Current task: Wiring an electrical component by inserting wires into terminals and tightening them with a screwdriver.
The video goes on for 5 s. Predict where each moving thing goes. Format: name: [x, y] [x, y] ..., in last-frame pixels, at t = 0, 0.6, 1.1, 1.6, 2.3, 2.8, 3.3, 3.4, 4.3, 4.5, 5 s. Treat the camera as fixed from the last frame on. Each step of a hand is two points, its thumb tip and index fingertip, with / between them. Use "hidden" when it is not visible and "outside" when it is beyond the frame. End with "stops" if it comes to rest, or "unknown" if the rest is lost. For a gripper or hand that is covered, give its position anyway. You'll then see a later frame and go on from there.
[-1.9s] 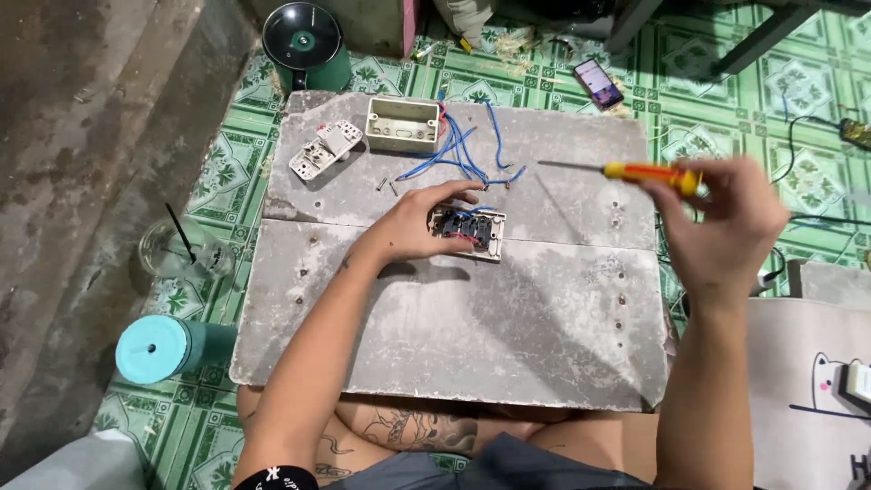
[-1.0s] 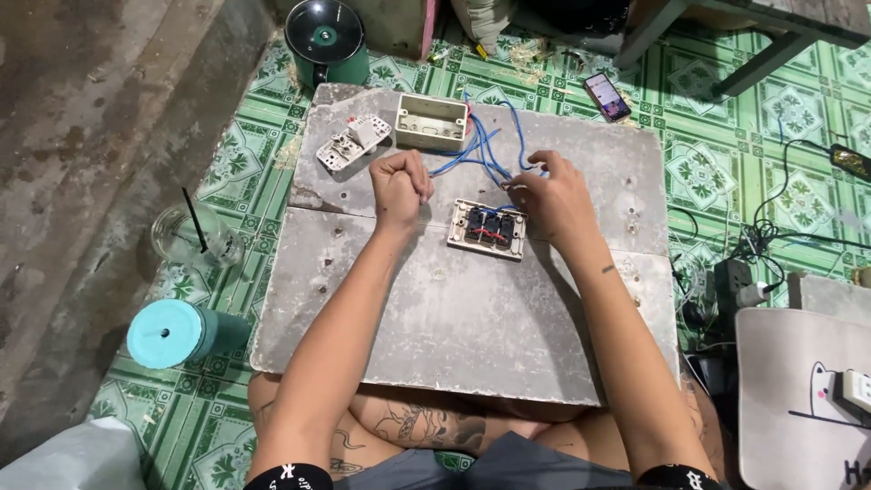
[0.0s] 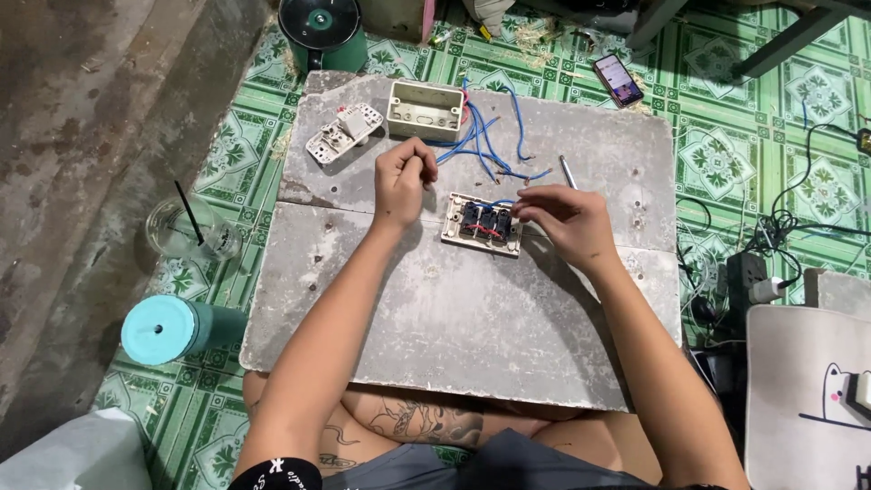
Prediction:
socket plate with black terminals and red and blue wires: [483, 223] [477, 222] [469, 248] [469, 248] [469, 248] [469, 248] [469, 248] [469, 248] [478, 244] stops
left hand: [420, 164]/[437, 175] [457, 171]/[478, 187] [459, 181]/[458, 207] [330, 125]/[354, 123] [316, 134]/[331, 161] [322, 125]/[329, 138] [398, 144]/[394, 135] [452, 172]/[455, 158] [463, 273]/[480, 203] [466, 264]/[476, 205] [470, 274]/[468, 198]
right hand: [521, 210]/[520, 193] [523, 202]/[524, 189] [525, 216]/[519, 184] [522, 205]/[523, 183] [640, 170]/[614, 199] [575, 183]/[578, 199] [571, 207]/[572, 199] [568, 207]/[571, 199] [570, 213]/[567, 203] stops

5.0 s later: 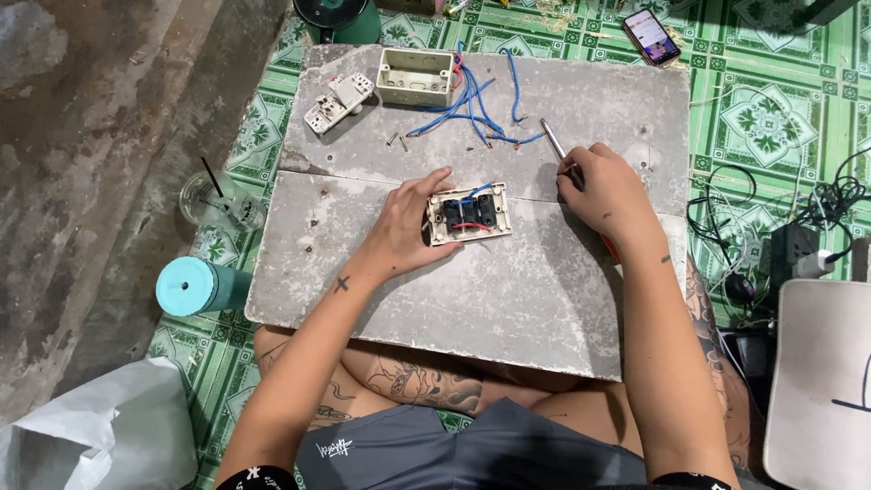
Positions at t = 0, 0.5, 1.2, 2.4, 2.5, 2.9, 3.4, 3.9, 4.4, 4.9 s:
left hand: [458, 246]/[449, 168] [427, 221]/[428, 200] [439, 224]/[437, 213] [437, 223]/[443, 202] [436, 222]/[440, 203] [429, 208]/[438, 207] [427, 210]/[437, 208] [431, 216]/[440, 212] [429, 218]/[433, 219] [431, 222]/[433, 219]

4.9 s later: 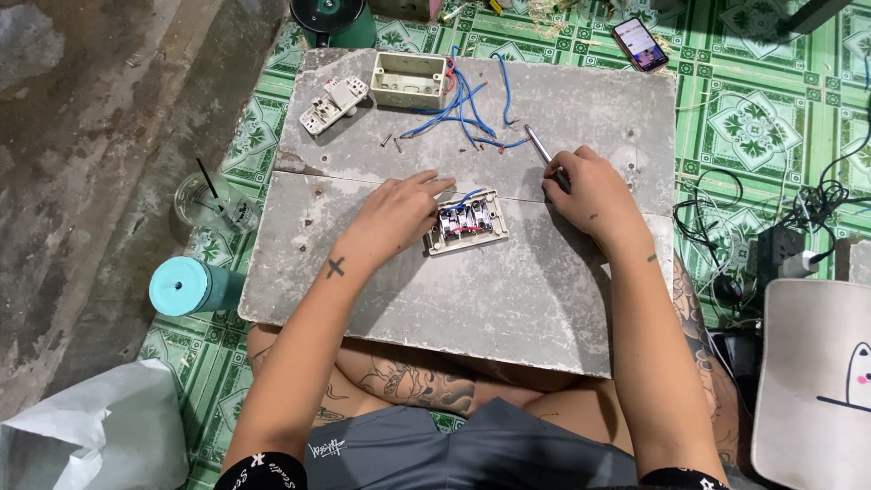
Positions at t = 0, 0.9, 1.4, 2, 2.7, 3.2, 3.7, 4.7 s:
socket plate with black terminals and red and blue wires: [465, 222] [463, 227] [458, 228] [434, 205] [392, 232] [403, 221] [444, 200] [456, 192]
left hand: [427, 224]/[429, 222] [422, 241]/[432, 196] [437, 260]/[435, 194] [456, 225]/[450, 164] [378, 262]/[358, 228] [380, 254]/[382, 199] [414, 230]/[425, 176] [460, 214]/[464, 176]
right hand: [550, 186]/[551, 176] [548, 189]/[549, 179] [550, 192]/[551, 181] [552, 193]/[553, 183] [481, 217]/[473, 185] [451, 210]/[449, 207] [490, 187]/[487, 184] [487, 198]/[480, 194]

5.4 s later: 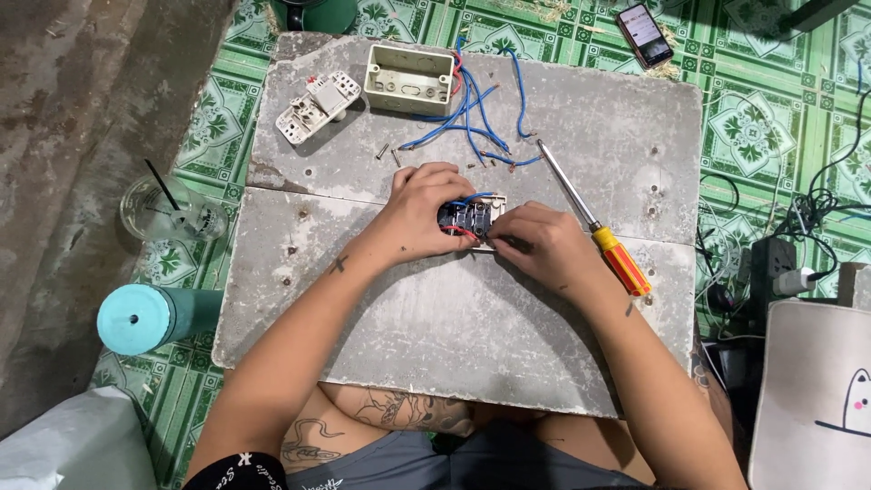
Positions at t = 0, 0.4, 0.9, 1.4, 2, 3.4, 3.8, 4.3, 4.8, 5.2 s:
yellow and red screwdriver: [599, 231] [599, 231] [599, 231] [655, 180] [689, 134] [515, 194] [520, 195] [524, 200] [531, 192] [532, 192]
socket plate with black terminals and red and blue wires: [467, 220] [465, 222] [466, 223] [469, 226] [466, 228] [463, 227] [464, 226] [476, 237] [485, 244] [485, 244]
left hand: [472, 243]/[473, 201] [473, 243]/[472, 201] [473, 246]/[472, 201] [469, 245]/[475, 199] [471, 247]/[473, 206] [466, 249]/[473, 207] [468, 252]/[476, 202] [498, 265]/[521, 197] [490, 240]/[545, 85] [494, 223]/[576, 61]
right hand: [497, 243]/[493, 237] [508, 240]/[498, 232] [583, 246]/[591, 199] [670, 202]/[686, 179] [712, 101]/[772, 70] [502, 207]/[485, 135] [506, 211]/[503, 136] [530, 210]/[504, 148] [505, 211]/[504, 153] [507, 217]/[513, 171]

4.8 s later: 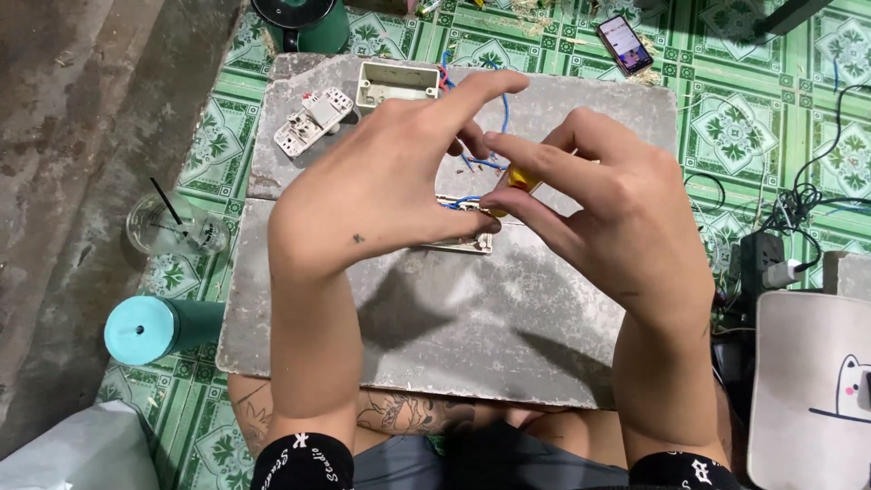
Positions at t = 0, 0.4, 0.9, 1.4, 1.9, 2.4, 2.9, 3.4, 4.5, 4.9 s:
yellow and red screwdriver: [514, 184] [512, 182] [519, 179] [520, 192] [523, 177] [508, 182] [496, 167] stops
socket plate with black terminals and red and blue wires: [460, 222] [460, 222] [460, 222] [460, 222] [460, 222] [462, 201] [457, 203] stops
left hand: [475, 226]/[520, 81] [479, 211]/[546, 59] [496, 207]/[555, 63] [511, 237]/[575, 68] [515, 197]/[559, 40] [419, 208]/[475, 118] [449, 243]/[473, 166] [451, 243]/[468, 170] [459, 253]/[472, 160] [461, 253]/[474, 164]
right hand: [489, 199]/[486, 144] [491, 205]/[495, 161] [524, 197]/[509, 142] [509, 197]/[520, 162] [496, 178]/[515, 134] [502, 178]/[504, 117] [499, 175]/[478, 94] [498, 174]/[487, 106] [509, 183]/[485, 96] [495, 180]/[485, 121]

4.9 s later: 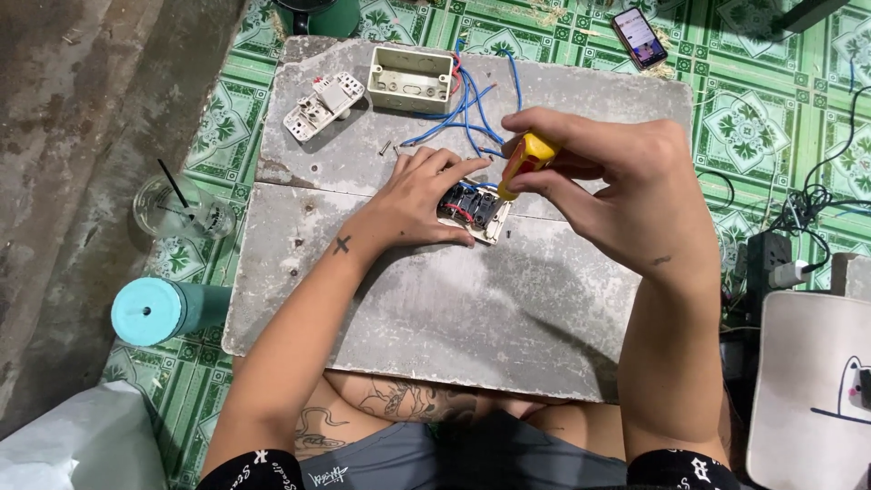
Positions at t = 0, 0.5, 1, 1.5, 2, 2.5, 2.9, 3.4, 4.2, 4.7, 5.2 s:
yellow and red screwdriver: [519, 170] [526, 169] [616, 137] [622, 146] [587, 212] [578, 200] stops
socket plate with black terminals and red and blue wires: [470, 208] [470, 208] [469, 206] [465, 208] [453, 219] [452, 215] [458, 208] [460, 204] [459, 201] stops
left hand: [472, 253]/[487, 162] [475, 255]/[488, 163] [479, 247]/[483, 172] [468, 232]/[490, 165] [469, 237]/[474, 169] [467, 243]/[482, 170] [445, 222]/[455, 150] [442, 221]/[454, 157] [459, 230]/[469, 170] [458, 231]/[470, 168] [457, 224]/[468, 162]
right hand: [516, 182]/[509, 121] [519, 176]/[522, 126] [629, 139]/[647, 56] [625, 148]/[668, 117] [603, 253]/[617, 227] [482, 214]/[463, 197] [493, 224]/[478, 211] [488, 222]/[479, 209] [478, 225]/[478, 214] [478, 216]/[482, 206] [484, 214]/[484, 198]

